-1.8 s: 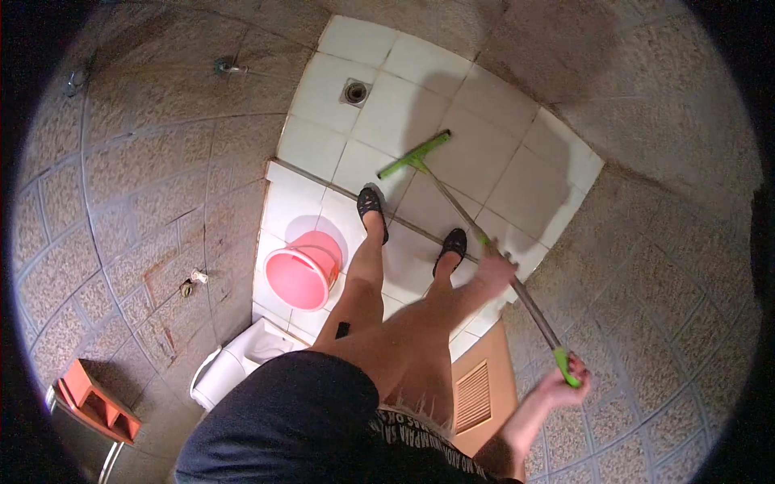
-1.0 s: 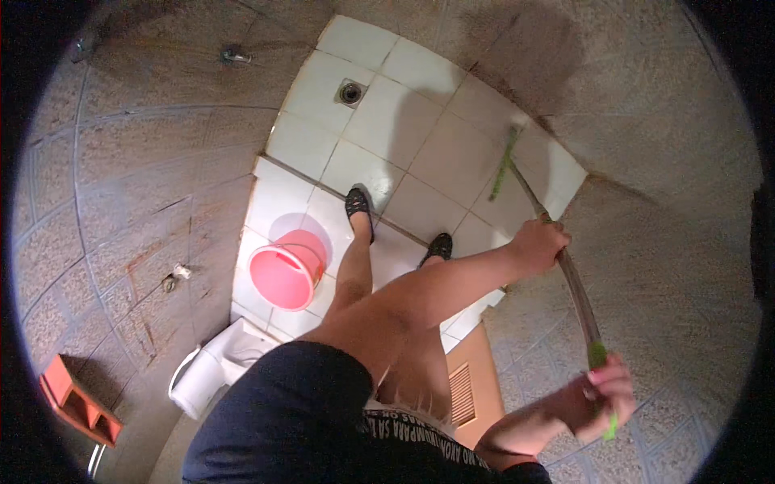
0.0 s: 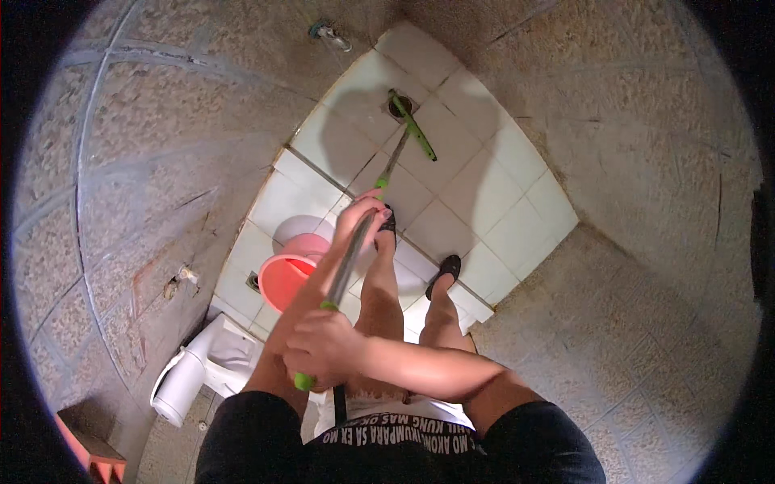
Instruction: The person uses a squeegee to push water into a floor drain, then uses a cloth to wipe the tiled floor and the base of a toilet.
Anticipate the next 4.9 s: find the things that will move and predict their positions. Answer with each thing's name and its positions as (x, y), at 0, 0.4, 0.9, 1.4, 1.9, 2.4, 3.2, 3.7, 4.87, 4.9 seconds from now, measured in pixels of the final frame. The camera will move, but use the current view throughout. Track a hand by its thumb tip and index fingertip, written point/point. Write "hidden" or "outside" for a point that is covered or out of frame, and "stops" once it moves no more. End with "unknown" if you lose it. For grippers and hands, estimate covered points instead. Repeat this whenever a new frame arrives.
green long-handled floor squeegee: (381, 184) (439, 106) (428, 183) (483, 203) (513, 203) (470, 172) (479, 260) (540, 220) (509, 230) (518, 236)
left hand: (384, 213)/(382, 208) (442, 134)/(440, 127) (409, 215)/(409, 205) (466, 198)/(460, 197) (490, 209)/(486, 204) (440, 185)/(440, 179) (439, 229)/(435, 227) (519, 202)/(520, 201) (489, 248)/(491, 240) (501, 256)/(503, 248)
right hand: (304, 380)/(301, 365) (389, 260)/(395, 249) (387, 391)/(393, 379) (538, 280)/(539, 278) (543, 303)/(551, 302) (490, 279)/(494, 275) (527, 314)/(528, 313) (596, 273)/(589, 273) (558, 323)/(551, 316) (567, 333)/(559, 326)

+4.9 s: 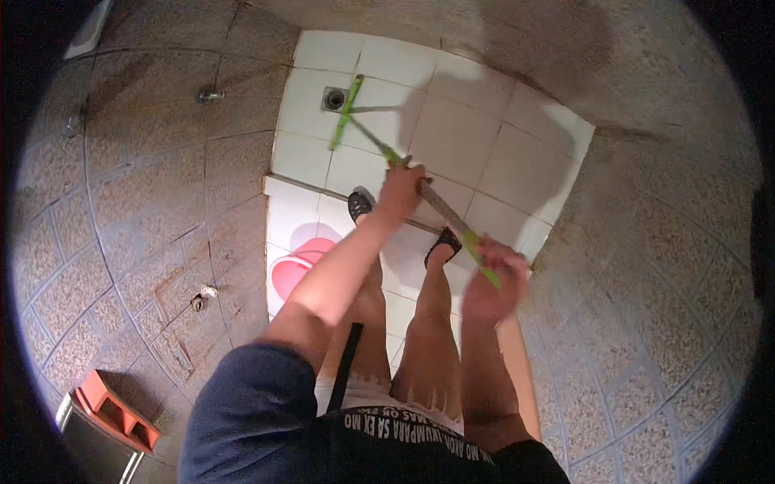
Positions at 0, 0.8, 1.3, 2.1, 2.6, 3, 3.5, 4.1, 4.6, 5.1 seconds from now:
green long-handled floor squeegee: (395, 159) (267, 145) (199, 160) (352, 227) (384, 265) (337, 211) (373, 198) (335, 218) (433, 199) (421, 188)
pink plastic bucket with red dipper: (298, 270) (298, 270) (298, 270) (298, 270) (298, 270) (298, 270) (298, 270) (298, 270) (288, 261) (282, 135)
left hand: (431, 193)/(430, 183) (302, 173)/(300, 169) (248, 172)/(248, 169) (402, 260)/(408, 252) (404, 283)/(405, 278) (366, 219)/(366, 212) (399, 211)/(397, 205) (334, 246)/(328, 227) (291, 266)/(290, 267) (283, 179)/(283, 181)
right hand: (515, 271)/(502, 263) (232, 313)/(233, 301) (168, 285)/(170, 283) (426, 401)/(427, 399) (440, 392)/(432, 392) (393, 314)/(387, 316) (340, 335)/(342, 336) (404, 444)/(421, 438) (519, 411)/(521, 383) (524, 407)/(529, 374)

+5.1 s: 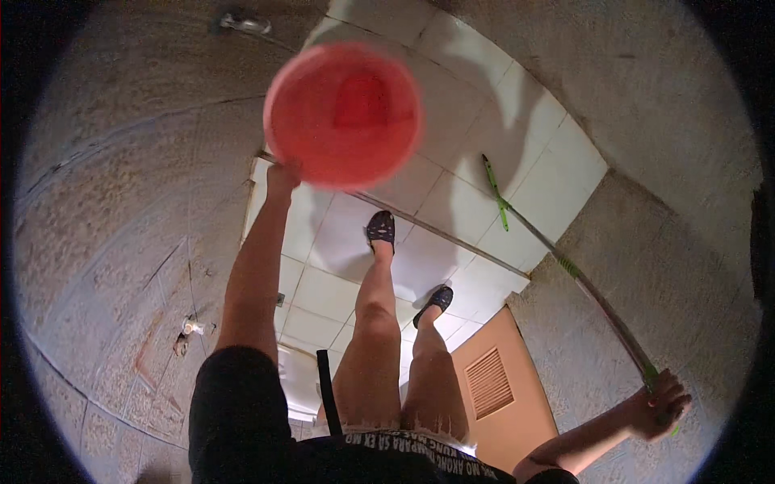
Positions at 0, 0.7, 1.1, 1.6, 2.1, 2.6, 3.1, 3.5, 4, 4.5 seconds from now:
green long-handled floor squeegee: (567, 265) (549, 324) (465, 483) outside outside (365, 478) (411, 466) (433, 461) (501, 475) outside
pink plastic bucket with red dipper: (343, 115) (353, 81) stops
tan door with vent and metal knob: (505, 399) (505, 399) (505, 399) (556, 459) (540, 468) outside (524, 459) (538, 469) stops
left hand: (308, 167)/(306, 170) (325, 248)/(307, 220) (497, 442)/(518, 438) outside outside outside/(439, 477) (395, 405)/(405, 395) (441, 386)/(438, 375) (523, 391)/(520, 384) (556, 398)/(548, 394)
right hand: (669, 424)/(669, 413) (565, 393)/(562, 397) outside outside outside outside (421, 478)/(415, 478) (441, 473)/(435, 474) outside outside

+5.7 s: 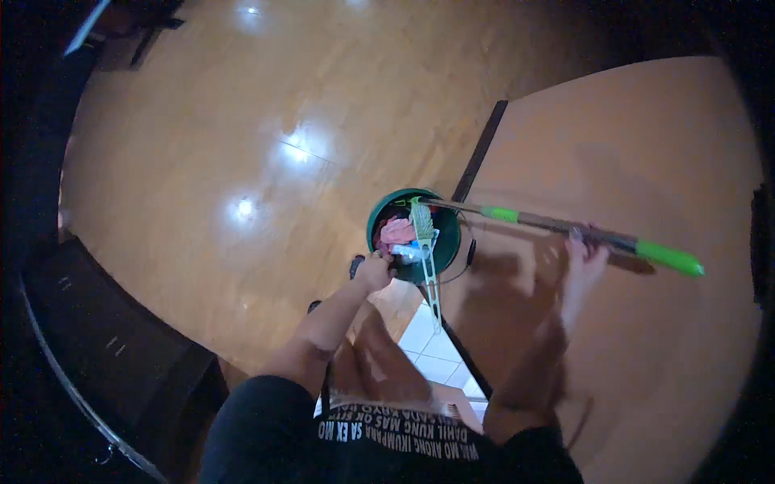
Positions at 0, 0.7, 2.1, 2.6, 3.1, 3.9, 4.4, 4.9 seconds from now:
green long-handled floor squeegee: (501, 214) (527, 185) hidden hidden hidden hidden hidden hidden
pink cleaning cloth: (397, 232) (417, 253) (518, 454) (548, 444) (559, 437) (548, 447) stops
left hand: (398, 271)/(394, 256) (408, 324)/(420, 289) (526, 450)/(528, 448) (559, 431)/(560, 427) (570, 425)/(570, 424) (610, 440)/(611, 446) (614, 434)/(621, 439) (615, 431)/(622, 436)
right hand: (583, 232)/(583, 228) (467, 276)/(474, 263) (496, 458)/(498, 457) (528, 455)/(528, 454) (538, 446)/(536, 446) (503, 438)/(499, 437) (521, 469)/(517, 469) (490, 469)/(487, 471)

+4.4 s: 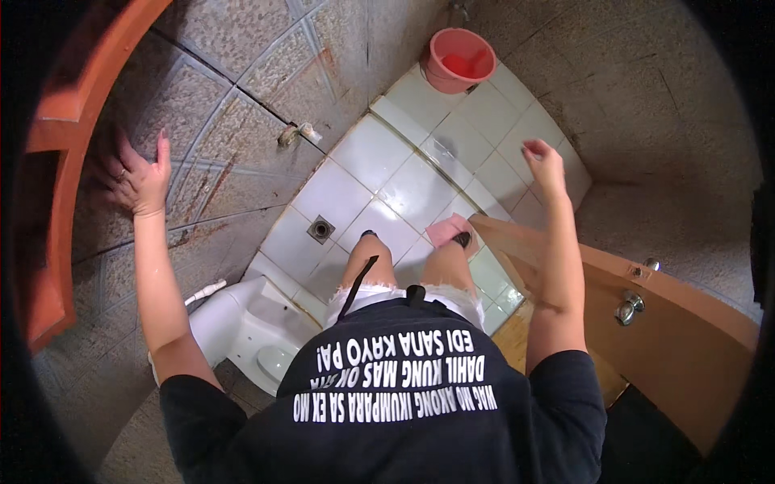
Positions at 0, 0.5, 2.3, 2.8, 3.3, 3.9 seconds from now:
tan door with vent and metal knob: (636, 327) (617, 314) (599, 287) (574, 279) (574, 275) (582, 282)
right hand: (529, 154)/(532, 149) (568, 236)/(573, 232) (607, 258)/(608, 260) (616, 251)/(621, 242) (617, 240)/(622, 239) (616, 240)/(625, 239)

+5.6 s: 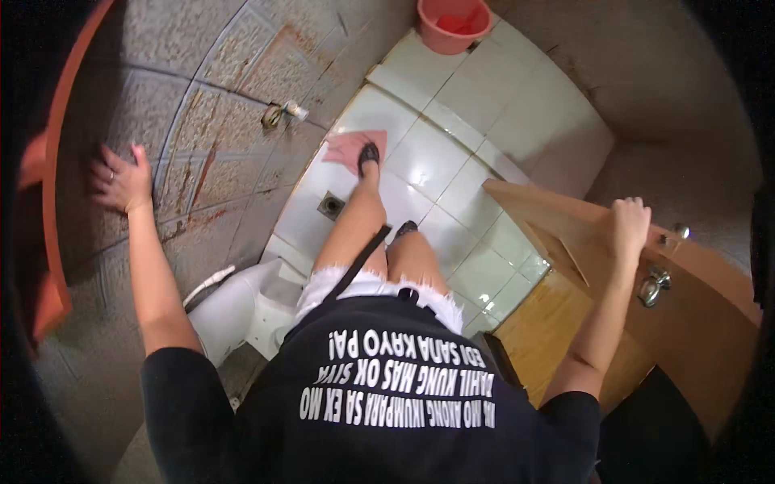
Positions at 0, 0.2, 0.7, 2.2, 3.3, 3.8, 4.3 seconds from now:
tan door with vent and metal knob: (648, 284) (645, 305) (608, 357) (484, 236) stops
pink cleaning cloth: (356, 150) (356, 150) (356, 150) (399, 182) (401, 165) stops
left hand: (135, 139)/(106, 140) (136, 148)/(106, 151) (133, 141)/(104, 143) (380, 204)/(387, 193) (347, 176)/(333, 165) (335, 155)/(333, 154) (365, 150)/(345, 145)
right hand: (621, 212)/(621, 213) (616, 234)/(615, 233) (547, 305)/(554, 297) (414, 194)/(418, 192) (434, 211)/(437, 210) stops

